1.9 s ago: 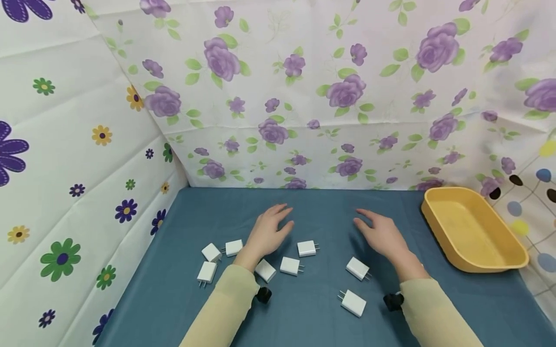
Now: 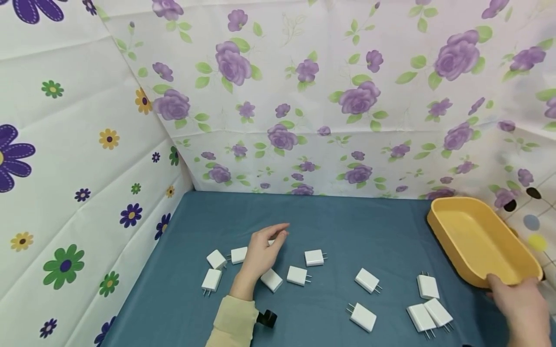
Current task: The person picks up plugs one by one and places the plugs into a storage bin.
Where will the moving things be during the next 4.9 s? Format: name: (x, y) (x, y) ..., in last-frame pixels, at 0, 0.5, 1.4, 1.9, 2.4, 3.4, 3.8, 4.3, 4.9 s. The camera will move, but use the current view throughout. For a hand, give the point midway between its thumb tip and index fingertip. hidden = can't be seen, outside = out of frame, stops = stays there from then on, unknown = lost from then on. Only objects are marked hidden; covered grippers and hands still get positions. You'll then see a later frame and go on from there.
yellow plastic storage bin: (482, 243) (448, 235) (372, 225) (333, 220) (318, 224) stops
white charger plug: (367, 280) (367, 280) (367, 280) (367, 280) (367, 280) (366, 278) (366, 278) (366, 274) (364, 265)
left hand: (285, 227) (287, 227) (292, 231) (282, 226) (273, 223) stops
right hand: (508, 281) (474, 271) (408, 234) (368, 224) (353, 227) (356, 270) (357, 273) (357, 267) (355, 254)

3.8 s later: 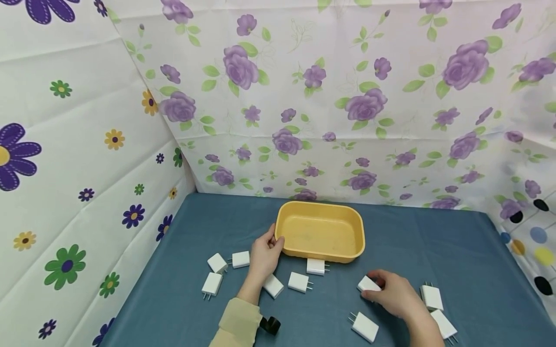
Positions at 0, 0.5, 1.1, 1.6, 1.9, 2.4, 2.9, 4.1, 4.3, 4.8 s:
white charger plug: (368, 286) (368, 283) (367, 273) (338, 239) (314, 228) (298, 222) (297, 221) stops
right hand: (359, 281) (359, 275) (357, 261) (332, 230) (310, 220) (293, 217) (291, 217) stops

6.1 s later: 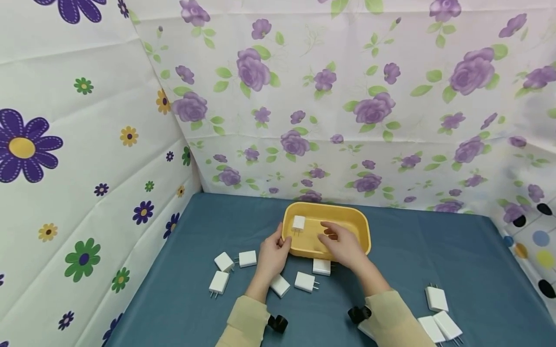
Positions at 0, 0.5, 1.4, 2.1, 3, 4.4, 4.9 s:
right hand: (316, 226) (336, 227) (312, 268) (312, 270) (315, 273) (315, 266) (311, 253)

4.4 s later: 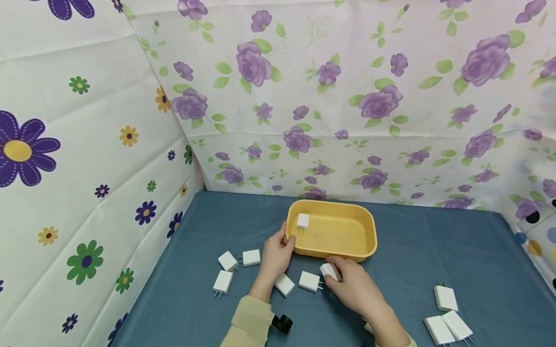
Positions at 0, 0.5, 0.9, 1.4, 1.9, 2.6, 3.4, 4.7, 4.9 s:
white charger plug: (329, 272) (325, 260) (324, 245) (319, 228) (321, 226) (319, 226) (317, 224) stops
right hand: (320, 265) (316, 252) (316, 237) (312, 222) (315, 221) (316, 222) (313, 221) stops

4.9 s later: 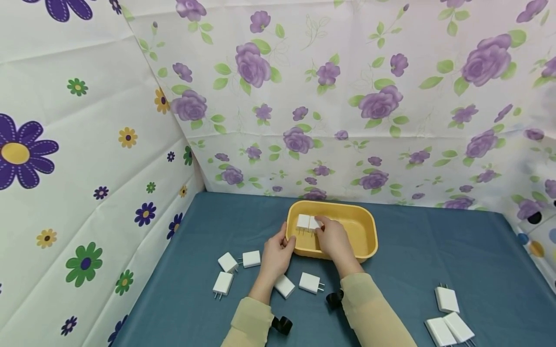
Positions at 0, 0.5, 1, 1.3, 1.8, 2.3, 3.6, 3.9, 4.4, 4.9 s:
right hand: (311, 221) (312, 221) (313, 220) (316, 219) (318, 214) (344, 225) (441, 294) (436, 295) (435, 291) (432, 291)

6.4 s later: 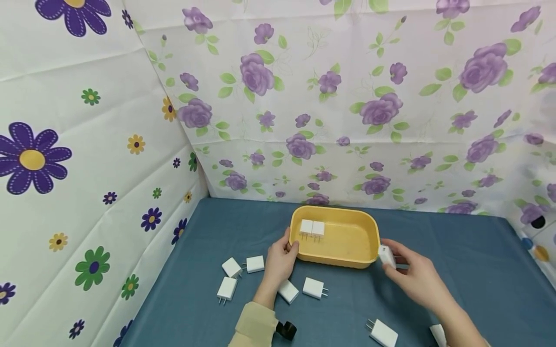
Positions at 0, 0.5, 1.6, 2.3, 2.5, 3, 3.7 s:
white charger plug: (387, 256) (341, 238) (335, 226) (333, 230) stops
right hand: (374, 248) (334, 233) (329, 221) (329, 225) stops

